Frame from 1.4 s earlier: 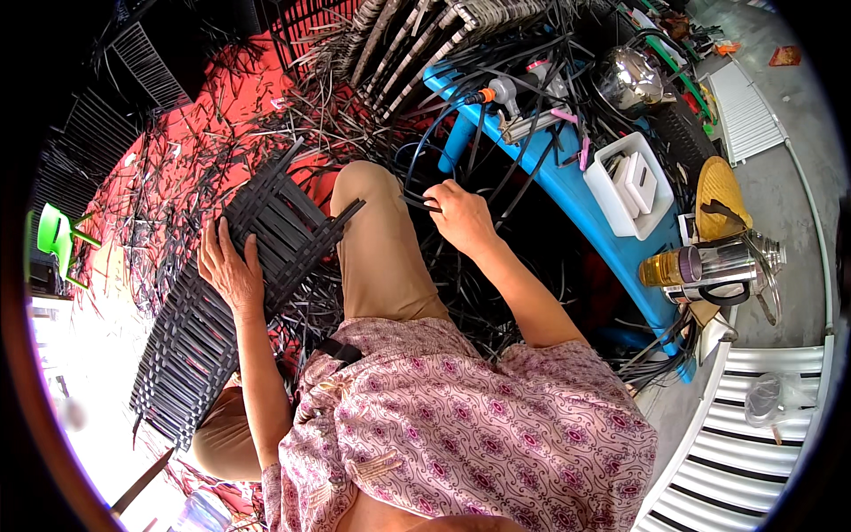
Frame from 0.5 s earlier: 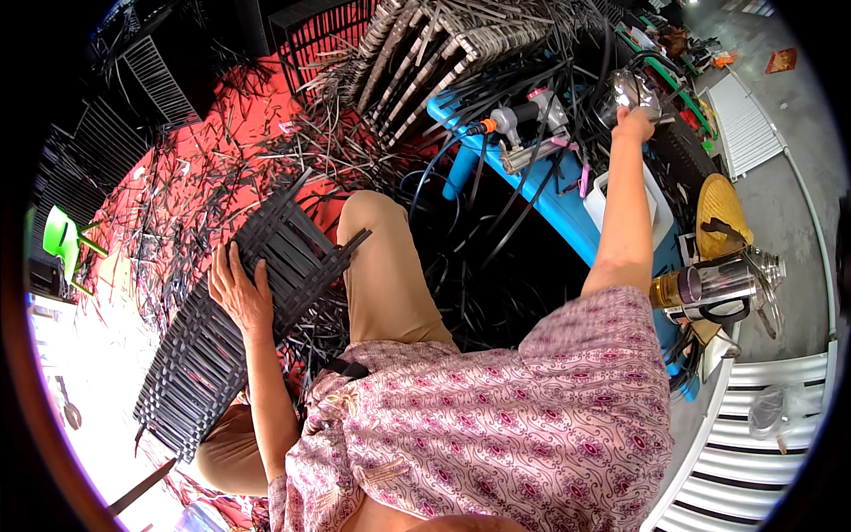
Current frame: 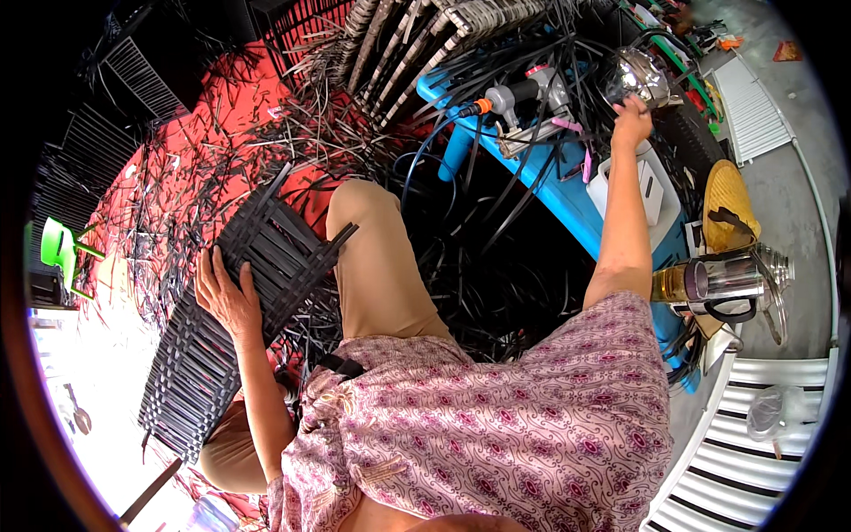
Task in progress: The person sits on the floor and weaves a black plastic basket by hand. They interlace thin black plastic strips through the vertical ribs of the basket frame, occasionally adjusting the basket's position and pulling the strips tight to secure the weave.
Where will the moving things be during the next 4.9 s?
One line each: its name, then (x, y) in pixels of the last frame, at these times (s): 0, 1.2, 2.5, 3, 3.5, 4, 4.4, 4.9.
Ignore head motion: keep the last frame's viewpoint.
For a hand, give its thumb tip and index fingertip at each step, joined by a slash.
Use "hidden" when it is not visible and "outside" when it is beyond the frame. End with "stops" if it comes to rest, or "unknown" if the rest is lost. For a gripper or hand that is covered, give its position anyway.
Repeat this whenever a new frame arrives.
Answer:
long black plastic strip: (605, 86) (560, 40) (306, 299) (288, 347) (311, 340) (327, 328) (376, 333) hidden
long black plastic strip: hidden hidden (415, 282) (368, 311) (324, 339) (338, 323) (385, 334) hidden
left hand: (242, 264)/(214, 247) (225, 270)/(204, 254) (239, 423)/(241, 420) (255, 405)/(250, 399) (271, 383)/(256, 373) (265, 376)/(264, 367) (269, 372)/(278, 373) (229, 401)/(250, 388)
right hand: (630, 101)/(631, 94) outside (398, 163)/(390, 167) (347, 195)/(346, 166) (266, 378)/(264, 371) (278, 380)/(283, 374) (284, 376)/(294, 382) (308, 195)/(310, 199)

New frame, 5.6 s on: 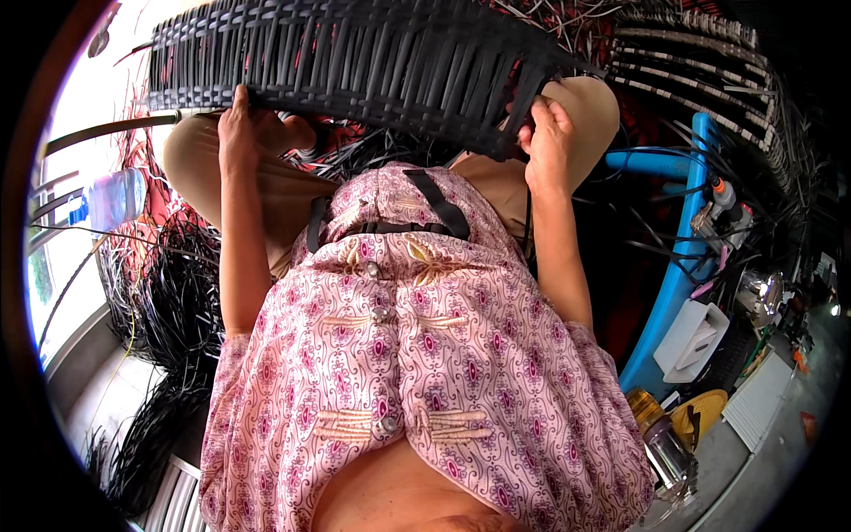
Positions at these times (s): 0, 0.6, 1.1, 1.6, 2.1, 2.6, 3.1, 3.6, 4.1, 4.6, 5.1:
black woven basket panel: (359, 64) (349, 75) (344, 71) (345, 68) (344, 74) (348, 74) (345, 74) stops
long black plastic strip: hidden (543, 131) (537, 125) (528, 127) (517, 126) (514, 123) (510, 123) (493, 103) (488, 114) stops
left hand: (239, 87)/(258, 100) (512, 126)/(509, 108) (515, 125)/(498, 96) (505, 120)/(490, 110) (507, 124)/(493, 102) (503, 118)/(498, 106) (500, 116)/(489, 107) (461, 94)/(452, 87) (473, 104)/(458, 93) (476, 103)/(457, 91) (478, 107)/(460, 99)
right hand: (535, 96)/(526, 99) (549, 146)/(539, 144) (545, 142)/(535, 145) (536, 139)/(529, 138) (525, 140)/(516, 140) (523, 132)/(521, 129) (516, 130)/(520, 128) (509, 111)/(515, 94) (519, 99)/(500, 98) (495, 95)/(499, 90) (507, 98)/(510, 91)

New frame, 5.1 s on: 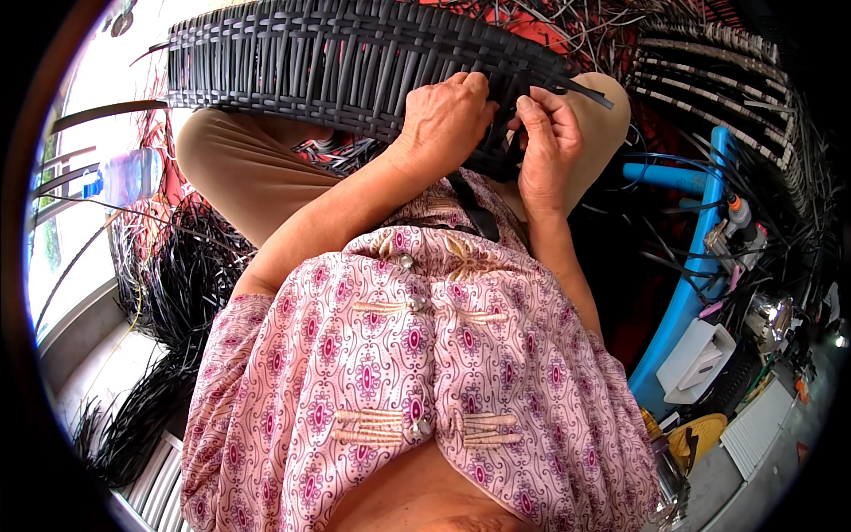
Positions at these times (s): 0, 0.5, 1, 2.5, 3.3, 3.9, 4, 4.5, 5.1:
long black plastic strip: (505, 116) (506, 113) (504, 114) (484, 112) (476, 102) (551, 166) (555, 168) (566, 168) (545, 161)
left hand: (494, 106)/(477, 98) (492, 103)/(478, 90) (493, 103)/(482, 96) (464, 107)/(458, 100) (456, 93)/(443, 83) (436, 93)/(436, 77) (436, 91)/(433, 77) (433, 96)/(433, 77) (429, 136)/(441, 115)
right hand: (524, 99)/(527, 92) (519, 99)/(523, 93) (518, 106)/(526, 104) (503, 119)/(508, 113) (498, 83)/(490, 79) (449, 108)/(452, 103) (452, 107)/(456, 102) (449, 108)/(456, 98) (595, 181)/(607, 165)

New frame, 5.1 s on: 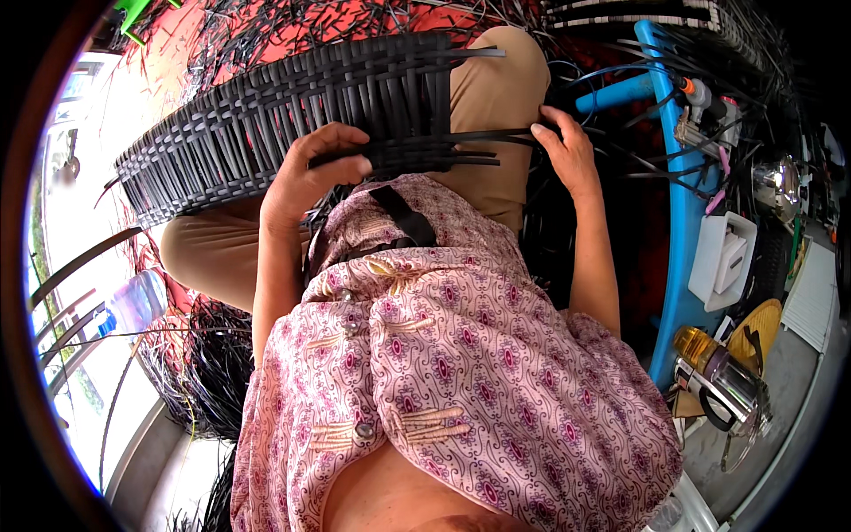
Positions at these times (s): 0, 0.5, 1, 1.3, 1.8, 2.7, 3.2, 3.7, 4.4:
long black plastic strip: (479, 133) (453, 137) (493, 138) (515, 119) (546, 80) (256, 158) (237, 200) (218, 211) hidden
left hand: (359, 161)/(363, 138) (345, 130)/(349, 125) (344, 126)/(348, 120) (351, 125)/(355, 123) (292, 114)/(218, 75) (155, 220)/(158, 211) (196, 264)/(197, 246) (135, 227)/(140, 223) (165, 218)/(163, 208)
right hand: (540, 130)/(546, 109) (529, 170)/(529, 157) (639, 163)/(636, 166) (684, 156)/(683, 160) (808, 240)/(794, 226) (452, 91)/(453, 93) (321, 181)/(292, 121) (315, 229)/(322, 213) unknown

